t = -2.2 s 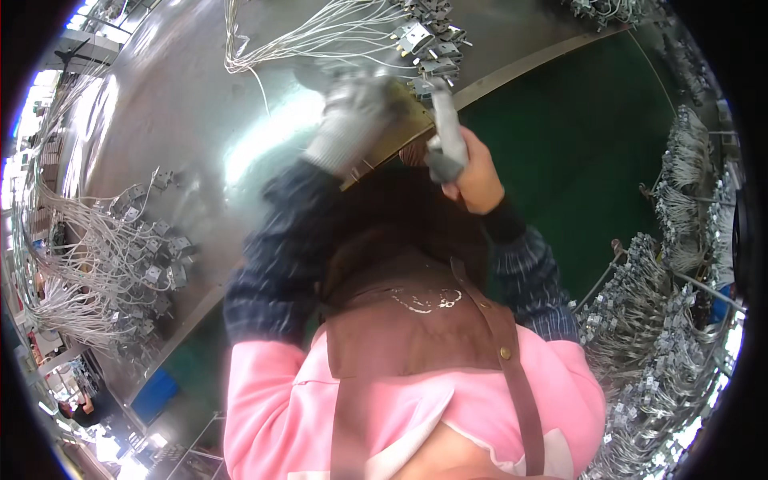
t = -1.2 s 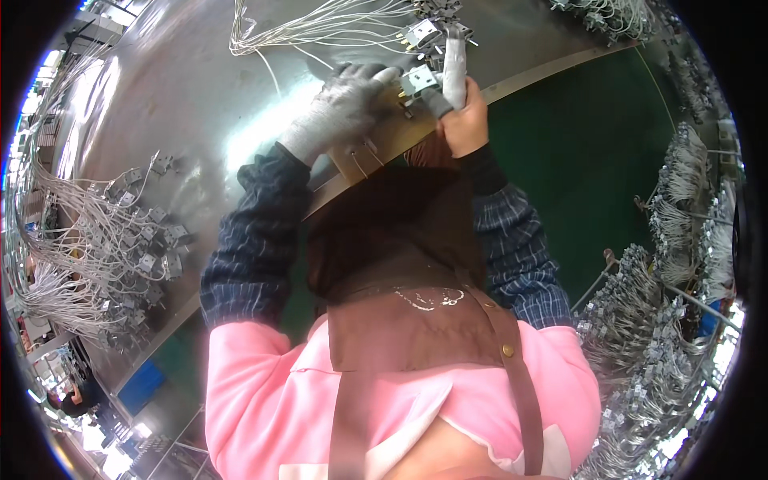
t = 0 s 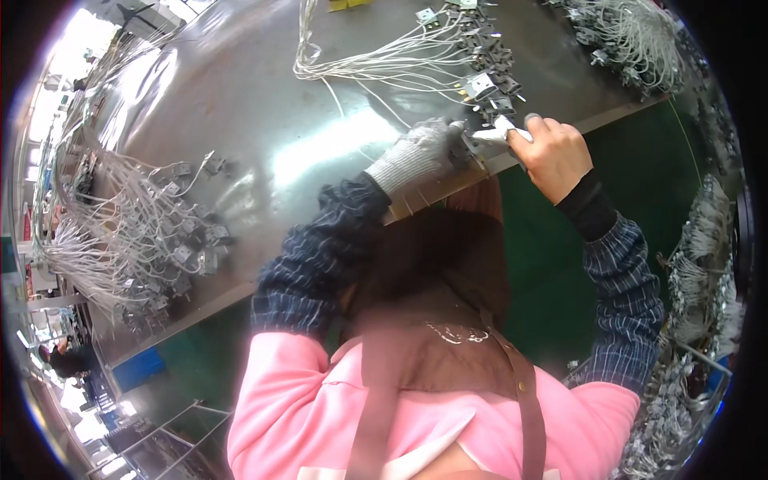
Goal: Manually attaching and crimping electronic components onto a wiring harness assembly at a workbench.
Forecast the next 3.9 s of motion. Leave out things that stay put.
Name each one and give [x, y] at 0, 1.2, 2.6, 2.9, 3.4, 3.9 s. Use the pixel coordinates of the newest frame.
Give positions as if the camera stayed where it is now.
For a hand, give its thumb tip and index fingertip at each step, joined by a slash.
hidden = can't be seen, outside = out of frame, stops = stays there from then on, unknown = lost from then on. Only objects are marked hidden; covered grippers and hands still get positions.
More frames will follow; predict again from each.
white tape-wrapped hand tool: [504, 136] [485, 207] [476, 204] [501, 214] [491, 217] [481, 193]
bundle of white wires with metal components: [426, 58] [433, 72] [433, 74] [439, 73] [434, 75] [432, 70]
left hand: [456, 159]/[458, 140] [456, 141]/[459, 133] [474, 142]/[469, 132] [470, 127]/[474, 113] [456, 136]/[466, 110] [477, 132]/[459, 121]
right hand: [527, 145]/[514, 131] [493, 209]/[470, 208] [479, 224]/[467, 216] [516, 207]/[484, 221] [502, 209]/[471, 229] [482, 215]/[489, 203]

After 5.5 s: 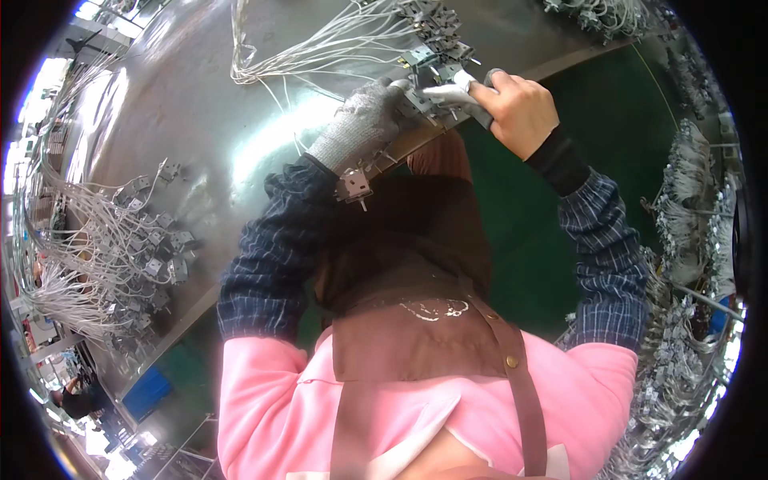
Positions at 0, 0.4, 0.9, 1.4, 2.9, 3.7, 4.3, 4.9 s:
white tape-wrapped hand tool: [457, 97] [445, 83] [458, 169] [459, 157] [451, 88] [495, 116] [451, 164] [457, 168]
bundle of white wires with metal components: [366, 38] [357, 32] [371, 46] [371, 40] [350, 46] stops
left hand: [400, 115]/[403, 87] [400, 113]/[403, 91] [411, 102]/[415, 89] [375, 88]/[371, 89] [405, 114]/[402, 88] [400, 111]/[400, 81] [400, 120]/[398, 84] [402, 118]/[399, 80]
right hand: [495, 103]/[473, 84] [473, 90]/[465, 83] [467, 166]/[434, 175] [472, 172]/[475, 147] [489, 95]/[465, 77] [506, 122]/[488, 114] [466, 160]/[435, 169] [472, 163]/[440, 174]

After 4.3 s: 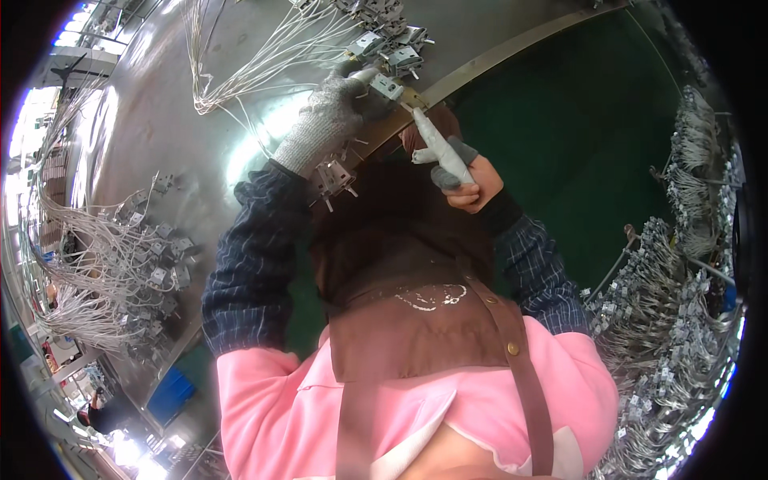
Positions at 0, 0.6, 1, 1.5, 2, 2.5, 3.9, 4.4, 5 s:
white tape-wrapped hand tool: [439, 146] [446, 149] [444, 133] [460, 106] [478, 114] [296, 19] outside outside [460, 42]
bundle of white wires with metal components: [322, 42] [318, 39] [317, 43] [300, 37] [304, 51] [279, 51] [340, 14] outside [353, 3]
left hand: [381, 106]/[375, 70] [383, 104]/[375, 66] [391, 100]/[381, 75] [405, 98]/[387, 61] [415, 88]/[413, 66] [251, 73]/[237, 62] [364, 78]/[356, 45] [356, 59]/[348, 29] [390, 84]/[390, 74]
right hand: [455, 140]/[422, 153] [462, 143]/[429, 157] [456, 148]/[464, 134] [481, 126]/[473, 97] [495, 133]/[497, 106] [329, 34]/[315, 5] outside [391, 20]/outside [462, 59]/[473, 43]

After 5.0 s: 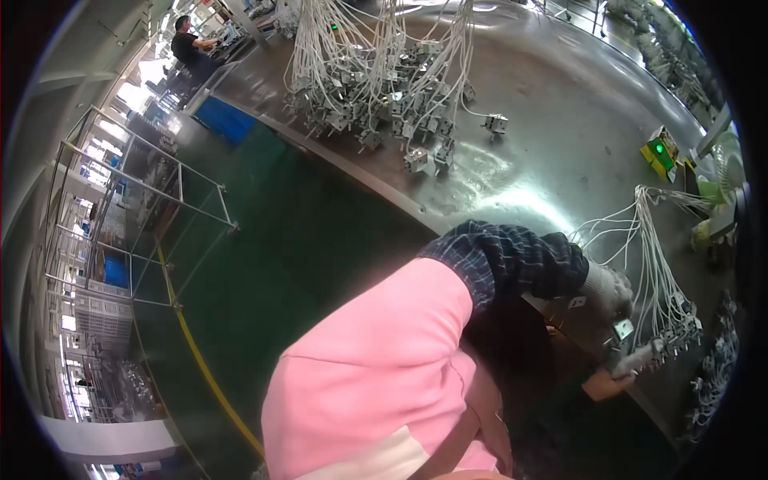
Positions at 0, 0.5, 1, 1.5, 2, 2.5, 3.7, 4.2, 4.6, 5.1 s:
white tape-wrapped hand tool: [634, 360] [624, 350] [634, 346] [594, 337] [620, 360] [626, 351] [601, 380] [602, 401] [627, 348] [599, 329]
bundle of white wires with metal components: [658, 282] [656, 278] [649, 294] [651, 303] [657, 300] [660, 284] [654, 305] [657, 307] [655, 303] [650, 295]
left hand: [603, 326]/[609, 323] [604, 335]/[610, 331] [592, 326]/[622, 315] [592, 323]/[622, 326] [596, 329]/[609, 322] [597, 323]/[610, 320] [616, 320]/[619, 316] [606, 357]/[627, 343] [587, 330]/[614, 324] [589, 321]/[608, 318]
right hand: [622, 366]/[634, 369] [614, 354]/[629, 359] [610, 347]/[627, 346] [587, 354]/[605, 342] [622, 387]/[629, 368] [628, 378]/[632, 364] [591, 403]/[602, 392] [581, 408]/[587, 403] [605, 343]/[618, 348] [590, 352]/[610, 339]

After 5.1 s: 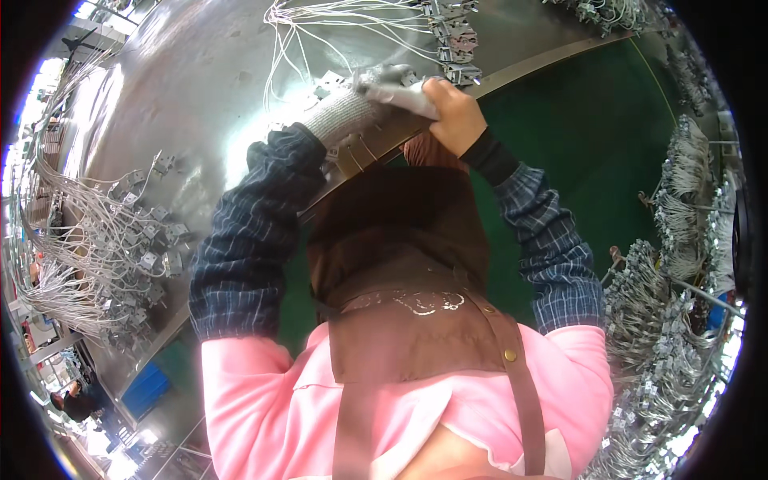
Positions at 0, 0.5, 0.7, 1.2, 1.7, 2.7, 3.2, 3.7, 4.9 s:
white tape-wrapped hand tool: [403, 98] [439, 76] [445, 74] [478, 141] [461, 157] [501, 147] [445, 86] [443, 70] [457, 79]
bundle of white wires with metal components: [390, 22] [376, 16] [375, 7] [393, 26] [395, 22] [404, 20] [384, 18] [369, 22] [371, 15]
left hand: [388, 109]/[399, 83] [399, 106]/[393, 94] [403, 107]/[402, 90] [414, 90]/[417, 78] [412, 86]/[417, 81] [362, 93]/[333, 81] [409, 114]/[407, 85] [383, 113]/[400, 86] [425, 108]/[408, 90]
right hand: [430, 116]/[421, 88] [477, 79]/[461, 66] [475, 76]/[465, 64] [496, 140]/[470, 149] [477, 154]/[449, 162] [495, 184]/[492, 160] [432, 106]/[440, 100] [433, 102]/[431, 85] [497, 83]/[478, 66]

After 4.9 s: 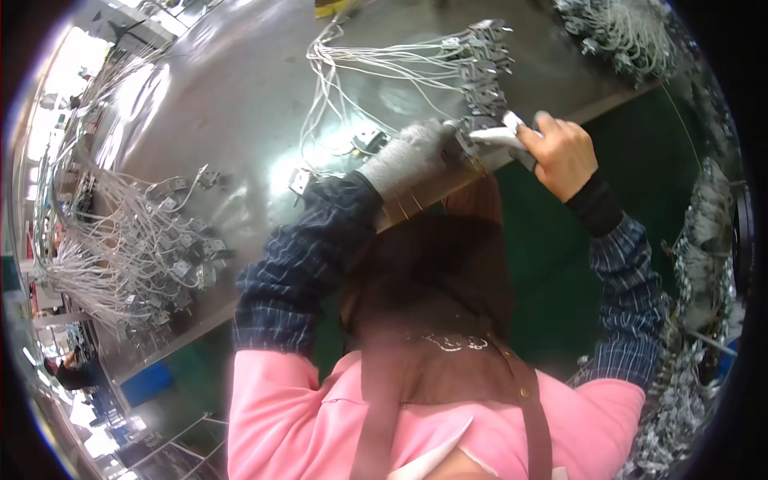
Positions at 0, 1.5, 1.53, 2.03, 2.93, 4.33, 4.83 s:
white tape-wrapped hand tool: [500, 137] [495, 219] [511, 222] [463, 124] [498, 141] [510, 166] [484, 112]
bundle of white wires with metal components: [422, 62] [426, 64] [429, 66] [427, 71] [428, 77] stops
left hand: [469, 162]/[453, 141] [452, 136]/[423, 125] [454, 139]/[429, 115] [442, 156]/[441, 121] [437, 151]/[448, 123] [468, 114]/[451, 110] [453, 193]/[446, 187]
right hand: [537, 142]/[521, 125] [502, 244]/[504, 222] [509, 241]/[510, 220] [446, 149]/[473, 136] [525, 152]/[520, 129] [535, 185]/[528, 163] [521, 127]/[505, 102]

